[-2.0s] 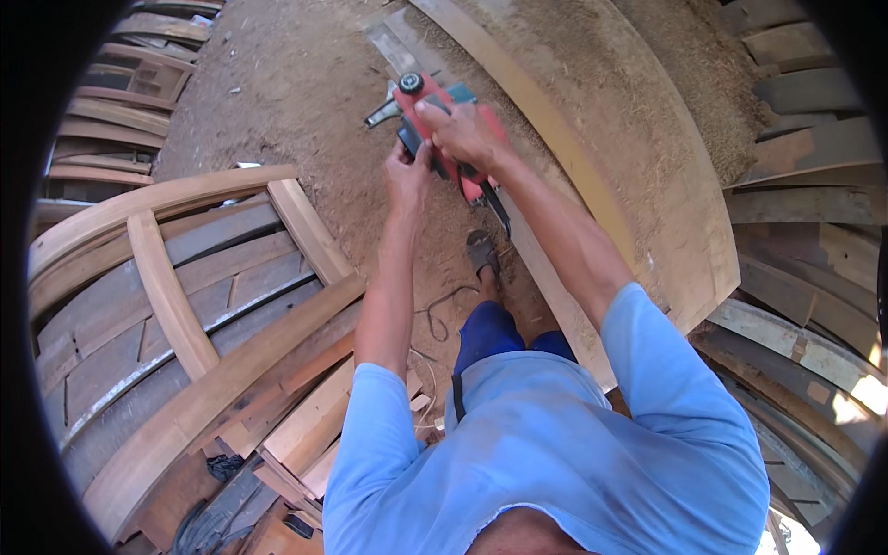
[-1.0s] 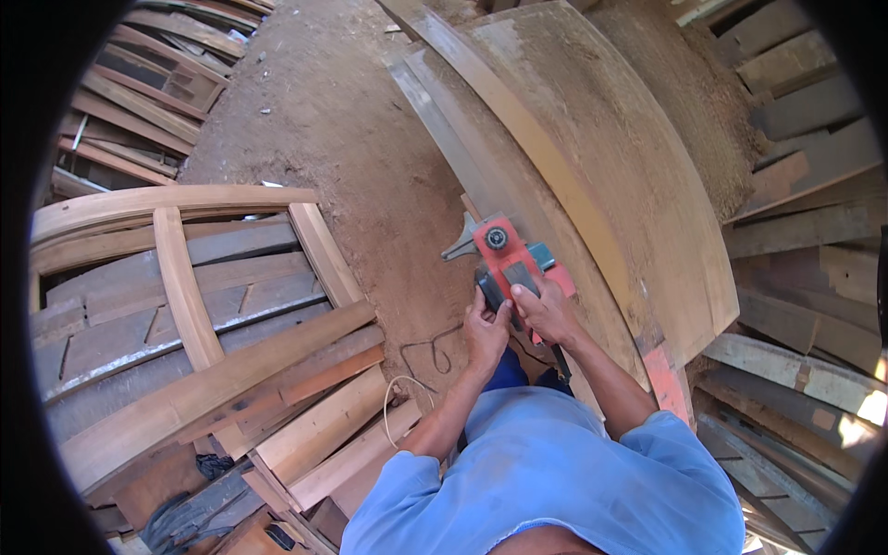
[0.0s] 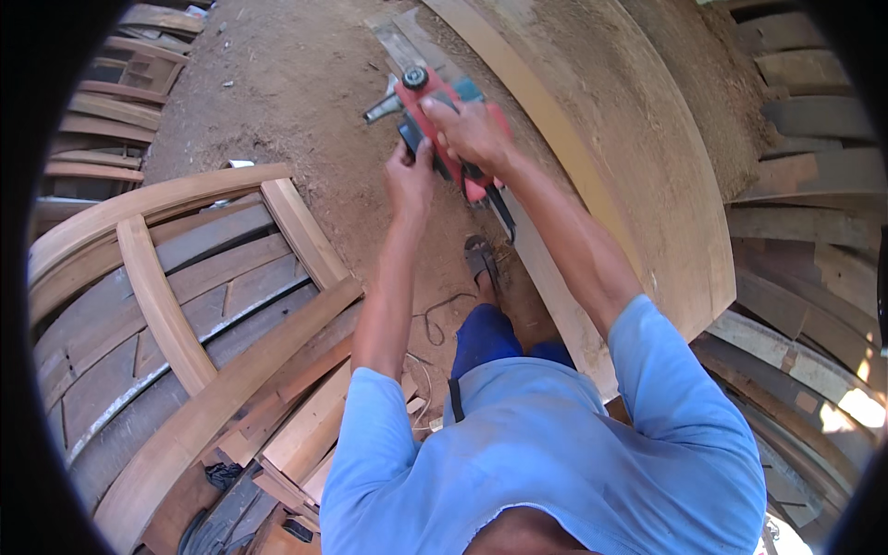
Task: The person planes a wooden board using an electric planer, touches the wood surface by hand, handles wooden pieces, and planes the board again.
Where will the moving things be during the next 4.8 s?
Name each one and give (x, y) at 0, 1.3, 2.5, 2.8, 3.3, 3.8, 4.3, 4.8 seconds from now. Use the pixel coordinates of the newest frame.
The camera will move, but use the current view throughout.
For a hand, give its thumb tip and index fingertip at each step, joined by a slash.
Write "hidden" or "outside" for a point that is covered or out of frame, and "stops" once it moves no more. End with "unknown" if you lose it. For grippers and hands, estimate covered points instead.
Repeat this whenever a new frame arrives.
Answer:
red electric planer: (447, 128) (497, 206) (548, 303) (519, 236) (569, 346) (575, 358) (518, 233) (575, 358)
left hand: (426, 138)/(424, 128) (475, 207)/(468, 194) (529, 315)/(522, 297) (491, 240)/(486, 225) (550, 354)/(547, 337) (559, 374)/(552, 354) (493, 234)/(490, 221) (557, 372)/(554, 354)
right hand: (427, 106)/(439, 134) (485, 191)/(492, 216) (550, 323)/(549, 323) (511, 237)/(511, 249) (575, 361)/(570, 361) (579, 386)/(576, 379) (513, 231)/(517, 248) (583, 380)/(579, 379)

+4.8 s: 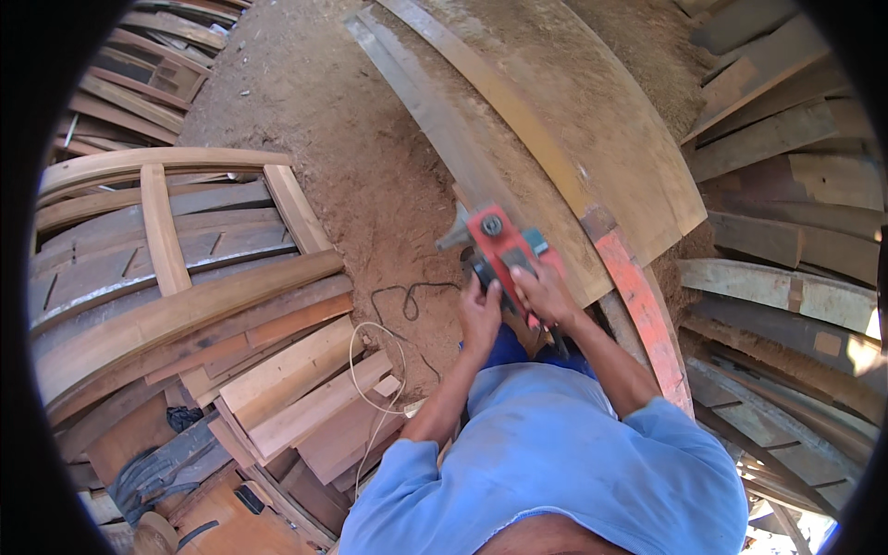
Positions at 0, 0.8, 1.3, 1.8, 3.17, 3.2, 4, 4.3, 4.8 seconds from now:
red electric planer: (509, 259) (432, 141) (439, 147) (538, 318) (455, 180) (464, 191) (496, 241) (444, 158) (419, 120)
left hand: (496, 283)/(492, 267) (420, 158)/(418, 150) (420, 157)/(422, 152) (524, 340)/(513, 323) (442, 195)/(440, 187) (449, 207)/(445, 198) (488, 265)/(474, 247) (434, 178)/(425, 166) (407, 136)/(407, 130)
right hand: (513, 271)/(516, 283) (419, 127)/(430, 148) (422, 128)/(429, 151) (546, 337)/(545, 343) (444, 167)/(451, 187) (452, 180)/(458, 200) (493, 249)/(498, 260) (432, 149)/(444, 172) (402, 101)/(410, 124)

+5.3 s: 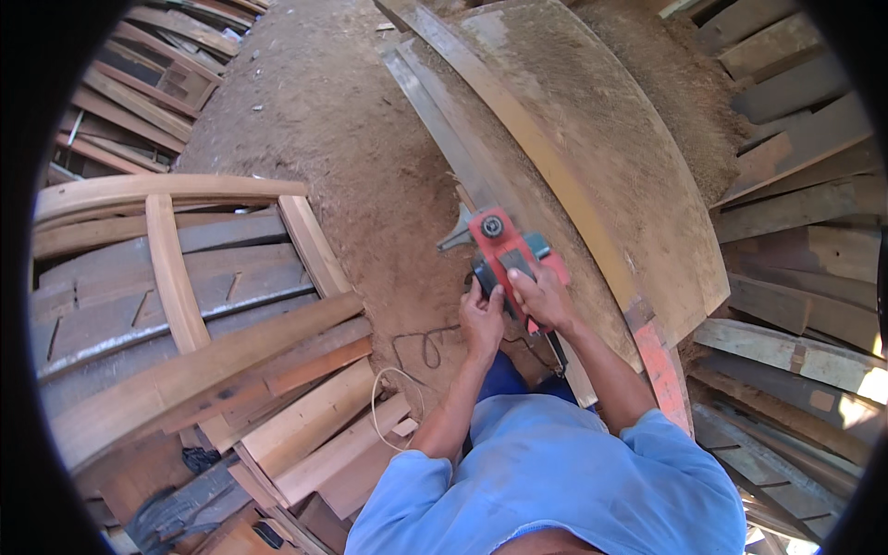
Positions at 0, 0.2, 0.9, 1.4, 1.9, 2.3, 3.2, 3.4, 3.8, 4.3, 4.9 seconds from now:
red electric planer: (512, 262) (463, 194) (525, 287) (462, 186) (445, 166) (525, 300) (425, 115) (453, 172) (548, 346) (509, 266) (527, 291)
left hand: (496, 293)/(487, 278) (451, 213)/(446, 201) (514, 318)/(501, 300) (457, 208)/(443, 193) (432, 185)/(429, 178) (512, 331)/(500, 311) (412, 122)/(411, 122) (437, 186)/(435, 177) (537, 366)/(524, 347) (492, 283)/(490, 271) (514, 310)/(507, 295)
right hand: (513, 276)/(518, 291) (456, 185)/(463, 205) (527, 304)/(528, 315) (455, 179)/(463, 201) (431, 149)/(440, 174) (527, 318)/(529, 324) (403, 92)/(418, 117) (438, 154)/(448, 181) (553, 369)/(552, 367) (507, 271)/(510, 282) (525, 300)/(527, 311)

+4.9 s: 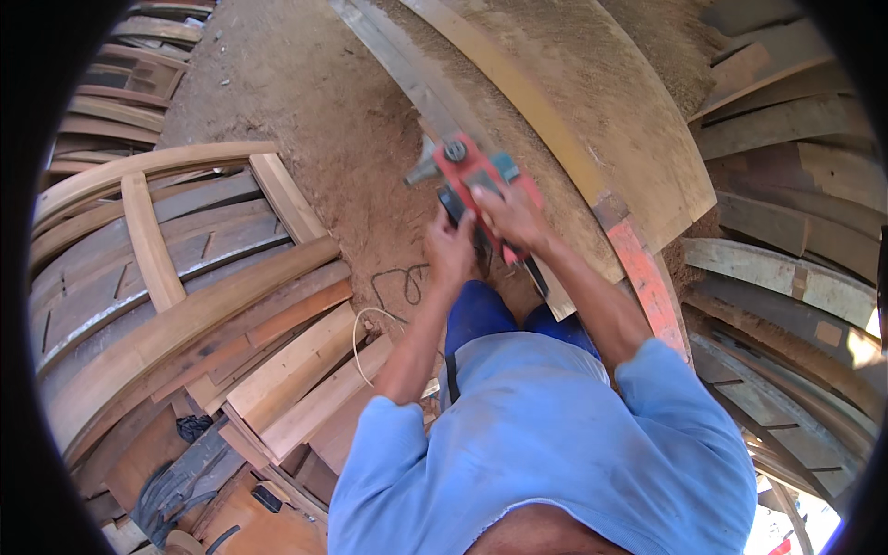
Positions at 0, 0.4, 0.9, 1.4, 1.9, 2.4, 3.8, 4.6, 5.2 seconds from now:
red electric planer: (480, 190) (529, 277) (426, 122) (448, 154) (556, 318) (489, 208) (461, 172) (517, 259) (475, 193)
left hand: (470, 214)/(462, 200) (522, 308)/(503, 286) (415, 138)/(412, 127) (435, 171)/(430, 159) (542, 340)/(529, 322) (474, 220)/(469, 207) (434, 174)/(440, 169) (506, 276)/(502, 262) (446, 201)/(452, 192)
right hand: (473, 193)/(481, 211) (533, 303)/(531, 298) (408, 107)/(422, 127) (435, 142)/(444, 163) (560, 344)/(558, 341) (479, 205)/(486, 218) (443, 160)/(457, 179) (515, 278)/(520, 276) (460, 185)/(473, 204)

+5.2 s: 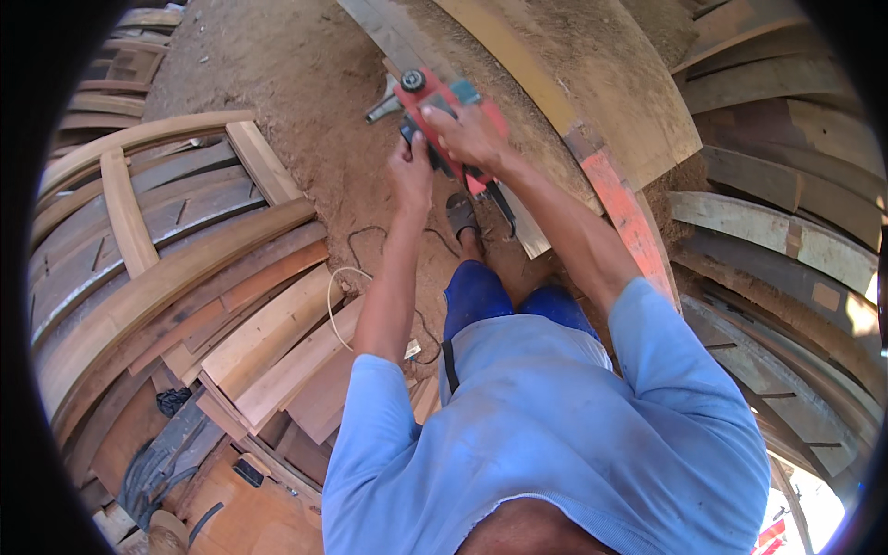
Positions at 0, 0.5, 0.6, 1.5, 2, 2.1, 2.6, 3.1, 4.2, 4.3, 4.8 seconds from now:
red electric planer: (445, 123) (527, 250) (515, 231) (424, 94) (526, 249) (518, 234) (416, 79) (443, 192) (554, 308) (554, 309) (553, 329)
left hand: (416, 134)/(423, 127) (509, 271)/(506, 255) (499, 249)/(495, 232) (402, 106)/(403, 99) (513, 269)/(504, 252) (504, 256)/(495, 239) (396, 89)/(399, 83) (367, 107)/(350, 115) (490, 314)/(501, 297) (474, 312)/(495, 293) (474, 303)/(492, 287)
right hand: (427, 111)/(442, 133) (530, 275)/(528, 269) (514, 252)/(516, 246) (401, 79)/(419, 104) (528, 274)/(525, 268) (518, 256)/(518, 251) (391, 73)/(409, 85) (433, 222)/(442, 211) (587, 302)/(570, 307) (592, 308)/(574, 310) (591, 354)/(581, 346)

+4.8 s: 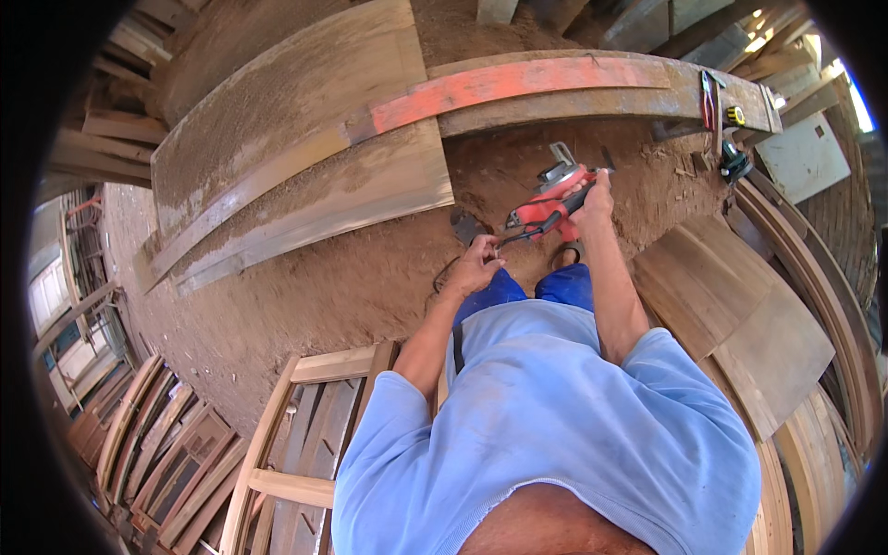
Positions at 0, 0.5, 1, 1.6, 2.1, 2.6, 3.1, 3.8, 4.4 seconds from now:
red electric planer: (559, 198) (595, 208) (596, 214) (582, 217) (574, 229) (580, 231) (577, 231) (575, 218) (576, 195)
left hand: (499, 262)/(494, 238) (514, 251)/(519, 247) (521, 243)/(527, 233) (428, 120)/(407, 75) (407, 96)/(379, 60) (401, 97)/(368, 56) (411, 101)/(372, 59) (423, 109)/(386, 69) (430, 123)/(412, 83)
right hand: (605, 169)/(588, 177) (640, 191)/(624, 194) (641, 199)/(627, 203) (611, 211)/(600, 214) (574, 222)/(566, 226) (580, 220)/(576, 223) (581, 220)/(575, 225) (576, 210)/(571, 216) (571, 188)/(568, 195)

